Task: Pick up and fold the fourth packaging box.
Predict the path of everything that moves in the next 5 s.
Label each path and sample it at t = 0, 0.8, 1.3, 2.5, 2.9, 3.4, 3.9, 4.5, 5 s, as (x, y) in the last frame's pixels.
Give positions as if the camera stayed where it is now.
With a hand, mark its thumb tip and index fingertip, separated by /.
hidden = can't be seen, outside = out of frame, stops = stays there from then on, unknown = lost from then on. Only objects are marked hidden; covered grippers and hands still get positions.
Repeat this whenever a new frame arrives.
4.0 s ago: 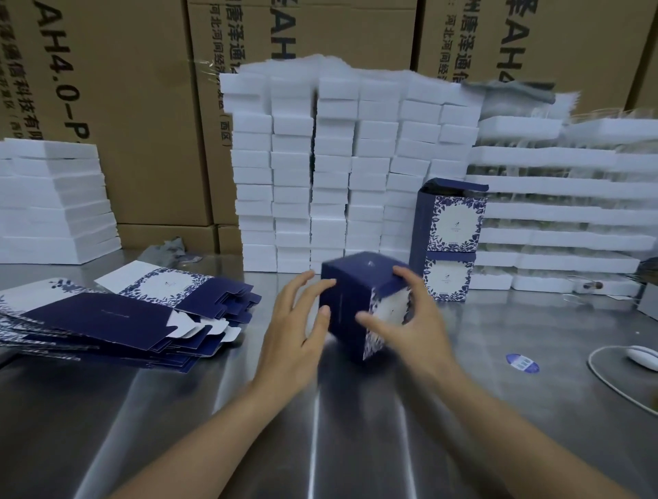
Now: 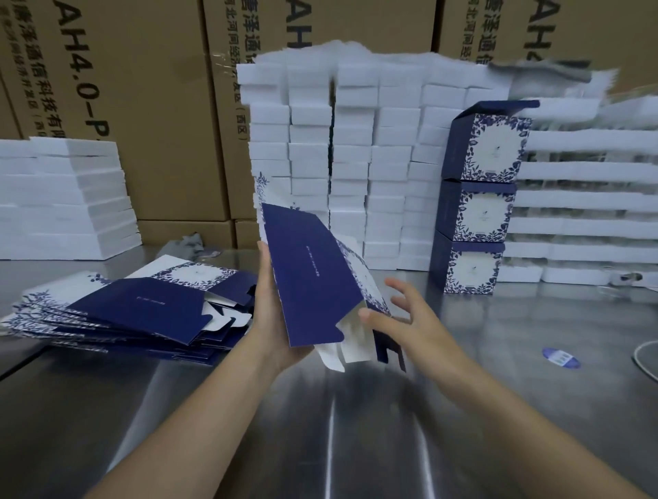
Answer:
navy floral folding carton: (317, 278) (354, 288) (363, 266) (368, 277) (371, 285) (369, 312) (379, 294) (359, 295) (355, 294)
left hand: (274, 240)/(324, 256) (314, 265)/(286, 231) (305, 262)/(317, 251) (302, 271)/(315, 281) (303, 275)/(313, 281) (302, 277)/(309, 288) (309, 278)/(320, 284) (296, 271)/(310, 275) (303, 257)/(320, 265)
right hand: (364, 310)/(380, 269) (389, 292)/(373, 292) (418, 269)/(403, 273) (435, 278)/(419, 287) (432, 284)/(423, 289) (428, 283)/(412, 293) (452, 271)/(432, 278) (420, 286)/(407, 300) (380, 313)/(388, 319)

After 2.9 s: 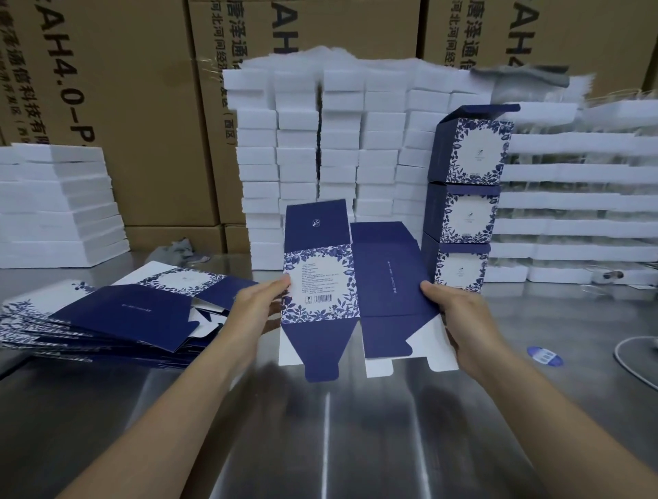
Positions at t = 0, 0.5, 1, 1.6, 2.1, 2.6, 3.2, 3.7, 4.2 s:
navy floral folding carton: (358, 288) (356, 315) (366, 297) (346, 298) (341, 298) (360, 280) (362, 280) (365, 290) (361, 279)
left hand: (290, 280)/(300, 285) (289, 281)/(296, 292) (296, 282)/(307, 288) (283, 276)/(297, 279) (288, 262)/(306, 270) (298, 256)/(312, 275) (293, 256)/(301, 250) (349, 329)/(325, 259) (336, 291)/(309, 244)
right hand: (418, 286)/(408, 291) (414, 285)/(398, 295) (436, 273)/(418, 280) (406, 288)/(393, 302) (366, 316)/(375, 322) (414, 266)/(409, 298) (425, 269)/(421, 252) (391, 307)/(403, 254) (386, 289)/(385, 316)

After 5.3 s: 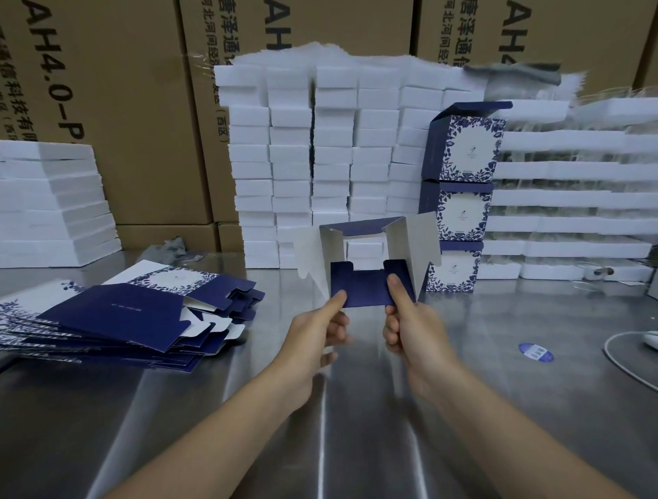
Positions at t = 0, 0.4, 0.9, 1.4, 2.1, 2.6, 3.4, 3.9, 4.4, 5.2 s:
navy floral folding carton: (366, 261) (368, 254) (363, 253) (364, 266) (357, 253) (345, 247) (350, 256) (359, 250) (341, 256) (360, 262)
left hand: (346, 292)/(350, 318) (344, 288)/(348, 313) (358, 300)/(362, 325) (352, 312)/(349, 332) (324, 309)/(339, 322) (315, 304)/(330, 317) (334, 306)/(339, 327) (344, 306)/(352, 333) (320, 298)/(323, 330) (330, 296)/(328, 326)
right hand: (388, 275)/(387, 312) (360, 296)/(357, 313) (356, 305)/(355, 320) (365, 316)/(361, 330) (371, 308)/(364, 325) (382, 298)/(375, 314) (374, 308)/(366, 321) (358, 313)/(359, 334) (382, 275)/(386, 303) (385, 284)/(387, 313)

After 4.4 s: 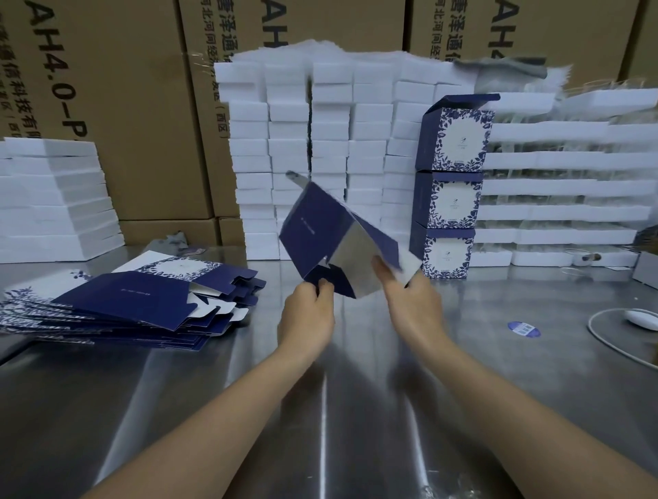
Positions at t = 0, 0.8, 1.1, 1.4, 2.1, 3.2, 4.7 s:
navy floral folding carton: (339, 239) (357, 244) (376, 238) (372, 237) (362, 238) (365, 237) (359, 238)
left hand: (320, 279)/(323, 308) (329, 273)/(328, 303) (359, 275)/(340, 298) (347, 286)/(350, 305) (344, 295)/(344, 308) (336, 287)/(331, 298) (349, 288)/(348, 301)
right hand: (377, 253)/(381, 281) (380, 264)/(382, 292) (387, 267)/(389, 291) (378, 266)/(378, 295) (353, 291)/(359, 307) (385, 279)/(397, 289) (356, 279)/(355, 302)

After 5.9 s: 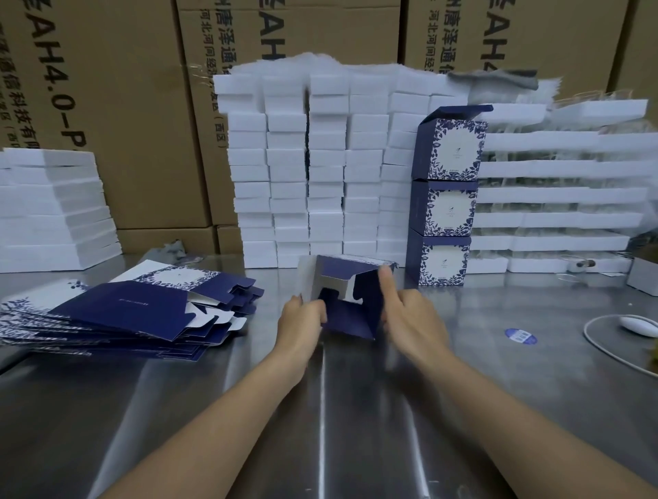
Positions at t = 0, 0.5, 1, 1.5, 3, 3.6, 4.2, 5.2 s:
navy floral folding carton: (347, 294) (346, 280) (359, 296) (335, 290) (352, 244) (346, 234) (352, 236) (341, 234)
left hand: (322, 316)/(321, 301) (293, 271)/(313, 269) (331, 277)/(332, 268) (305, 283)/(300, 279) (343, 287)/(347, 309) (350, 286)/(357, 311) (335, 285)/(342, 305) (312, 286)/(325, 305)
right hand: (383, 268)/(385, 322) (376, 285)/(386, 262) (387, 259)/(388, 266) (356, 286)/(366, 263) (354, 282)/(343, 309) (355, 294)/(357, 311) (366, 292)/(365, 305) (374, 294)/(371, 305)

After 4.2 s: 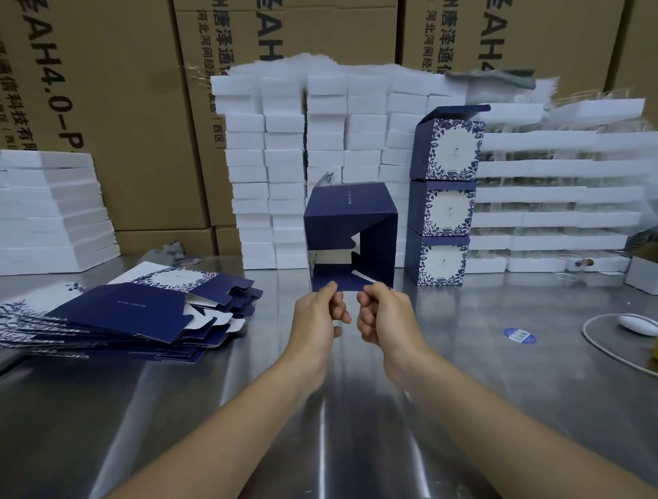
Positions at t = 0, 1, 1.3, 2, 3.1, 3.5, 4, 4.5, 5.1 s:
navy floral folding carton: (351, 237) (339, 234) (332, 238) (322, 242) (355, 276) (334, 276) (356, 271) (339, 268) (353, 242)
left hand: (334, 286)/(341, 306) (311, 287)/(324, 306) (309, 289)/(320, 307) (343, 283)/(346, 313) (323, 265)/(318, 277) (314, 265)/(307, 264) (335, 264)/(324, 258) (324, 283)/(301, 265) (338, 276)/(320, 275)
right hand: (365, 293)/(364, 305) (373, 294)/(370, 305) (365, 291)/(365, 306) (349, 288)/(350, 313) (394, 265)/(408, 229) (388, 302)/(356, 255) (375, 275)/(382, 237) (355, 286)/(356, 315) (354, 285)/(353, 304)

